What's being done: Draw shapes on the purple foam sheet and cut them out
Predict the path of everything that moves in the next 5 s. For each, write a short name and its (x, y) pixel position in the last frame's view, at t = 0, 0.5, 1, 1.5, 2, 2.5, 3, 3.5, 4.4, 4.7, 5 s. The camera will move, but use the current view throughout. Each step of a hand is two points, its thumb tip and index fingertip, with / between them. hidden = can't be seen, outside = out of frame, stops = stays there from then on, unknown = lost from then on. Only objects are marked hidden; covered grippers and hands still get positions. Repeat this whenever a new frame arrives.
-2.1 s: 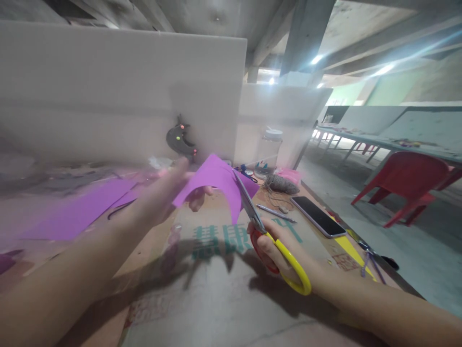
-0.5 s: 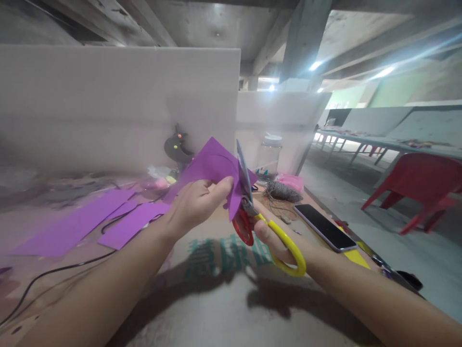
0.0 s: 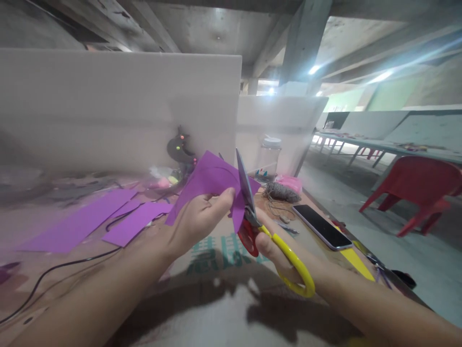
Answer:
purple foam crescent piece: (213, 178) (213, 178) (214, 177) (214, 176) (215, 175) (215, 174) (215, 174) (221, 177) (225, 181) stops
left hand: (230, 190)/(230, 212) (233, 189)/(233, 205) (234, 188)/(234, 208) (229, 187)/(222, 208) (232, 186)/(221, 212) (231, 186)/(214, 211) (229, 186)/(214, 209) (225, 182)/(219, 202) (229, 187)/(225, 210) unknown

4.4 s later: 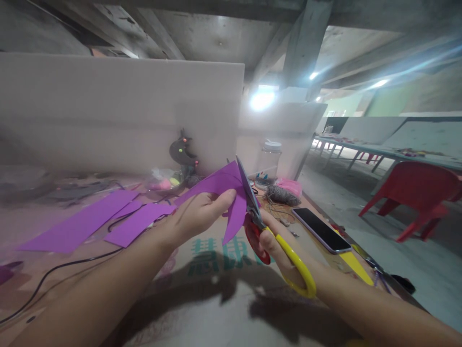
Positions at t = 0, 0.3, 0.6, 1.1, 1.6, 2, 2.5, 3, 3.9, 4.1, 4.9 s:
purple foam crescent piece: (227, 184) (228, 183) (228, 182) (226, 181) (226, 181) (225, 185) (224, 188) (223, 190) (227, 214) stops
right hand: (260, 231)/(242, 226) (258, 231)/(242, 225) (257, 231)/(242, 225) (256, 231)/(245, 228) (254, 230)/(244, 229) (251, 228)/(244, 227) (249, 228)/(245, 228) (248, 228)/(244, 228) (253, 244)/(237, 232) (251, 244)/(237, 231) unknown

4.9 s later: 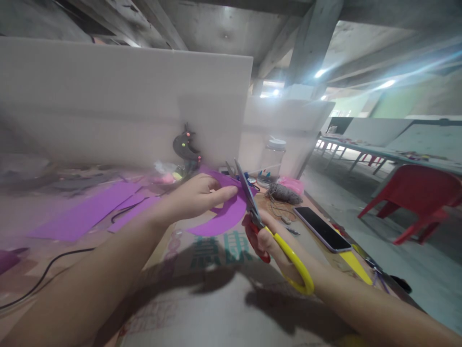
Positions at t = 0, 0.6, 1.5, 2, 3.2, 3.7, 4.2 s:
purple foam crescent piece: (230, 210) (225, 204) (224, 200) (222, 201) (226, 214) stops
left hand: (237, 189)/(221, 209) (232, 184)/(221, 197) (228, 179)/(210, 193) (228, 181)/(210, 195) (238, 198)/(225, 211) (235, 199)/(222, 210) (231, 198)/(224, 206)

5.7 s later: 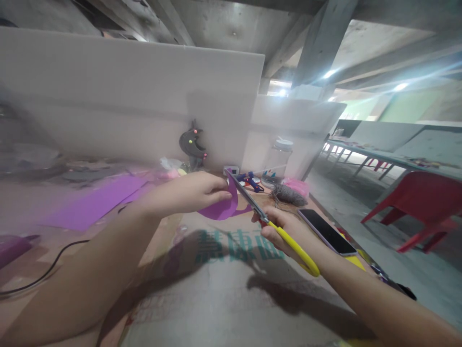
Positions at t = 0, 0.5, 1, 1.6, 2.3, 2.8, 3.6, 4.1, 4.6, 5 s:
scissors with red and yellow handles: (269, 223) (270, 220) (272, 219) (269, 214) (270, 215) (268, 216) (270, 216) (266, 231) (272, 229) (274, 247)
purple foam crescent piece: (226, 206) (225, 205) (219, 206) (215, 211) (217, 212) (221, 214) (221, 210) (222, 205) stops
purple foam offcut: hidden hidden hidden (243, 210) (251, 213) outside hidden hidden outside hidden
left hand: (230, 194)/(226, 201) (229, 194)/(224, 202) (222, 196)/(215, 204) (216, 202)/(204, 205) (240, 214)/(244, 204) (307, 328)/(332, 302) (219, 214)/(221, 205) (220, 211)/(221, 194) (220, 210)/(222, 196) (222, 210)/(225, 197)
right hand: (253, 229)/(253, 225) (254, 226)/(255, 227) (257, 225)/(259, 224) (263, 217)/(269, 211) (263, 214)/(269, 208) (262, 217)/(267, 209) (261, 217)/(266, 208) (267, 239)/(260, 227) (287, 239)/(280, 238) (367, 305)/(351, 299)

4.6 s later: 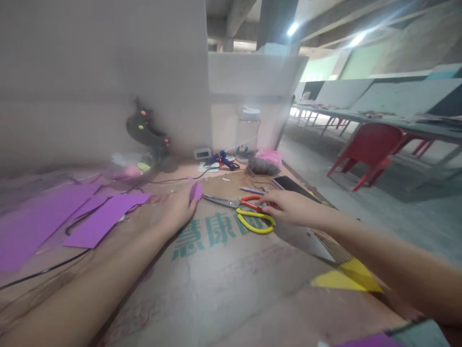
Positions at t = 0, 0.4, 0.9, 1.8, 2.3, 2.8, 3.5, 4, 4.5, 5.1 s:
scissors with red and yellow handles: (244, 208) (247, 225) (247, 225) (247, 225) (247, 225) (247, 225) (247, 225) (247, 225) (246, 219) (269, 208)
purple foam crescent piece: (196, 192) (198, 193) (196, 190) (221, 215) (218, 211) (231, 221) (213, 196) (220, 207) (211, 190) (211, 194)
left hand: (195, 199)/(196, 184) (197, 198)/(199, 184) (193, 192)/(182, 172) (212, 194)/(212, 204) (209, 192)/(210, 204) (221, 212)/(224, 207) (215, 203)/(204, 216) (212, 204)/(217, 198) (208, 196)/(209, 198) (211, 197)/(207, 197)
right hand: (263, 211)/(258, 211) (330, 252)/(318, 249) (226, 196)/(229, 193) (223, 199)/(233, 207) (222, 201)/(232, 209) (225, 200)/(238, 209) (222, 197)/(227, 207) (223, 200)/(234, 207) (223, 210)/(222, 202) (255, 201)/(247, 197)

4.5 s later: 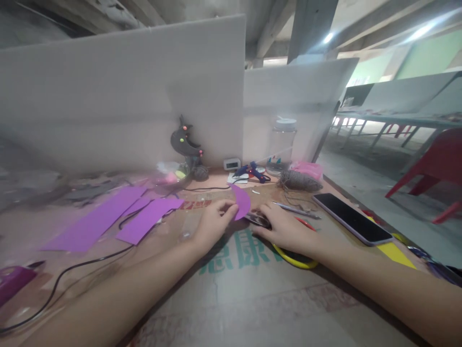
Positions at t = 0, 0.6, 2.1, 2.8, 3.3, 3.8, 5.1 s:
scissors with red and yellow handles: (282, 239) (310, 229) (311, 220) stops
purple foam crescent piece: (242, 201) (241, 205) (240, 200) (242, 197) (236, 187) (178, 137) (194, 161)
left hand: (238, 206)/(239, 209) (241, 209)/(236, 208) (237, 205)/(234, 205) (235, 200)/(232, 206) (236, 193)/(239, 192) (173, 131)/(169, 129) (183, 146)/(178, 143)
right hand: (253, 225)/(251, 215) (290, 219)/(280, 213) (268, 222)/(272, 224) (249, 195)/(251, 201) (243, 216)/(236, 210) (240, 222)/(233, 219) (241, 222)/(238, 227)

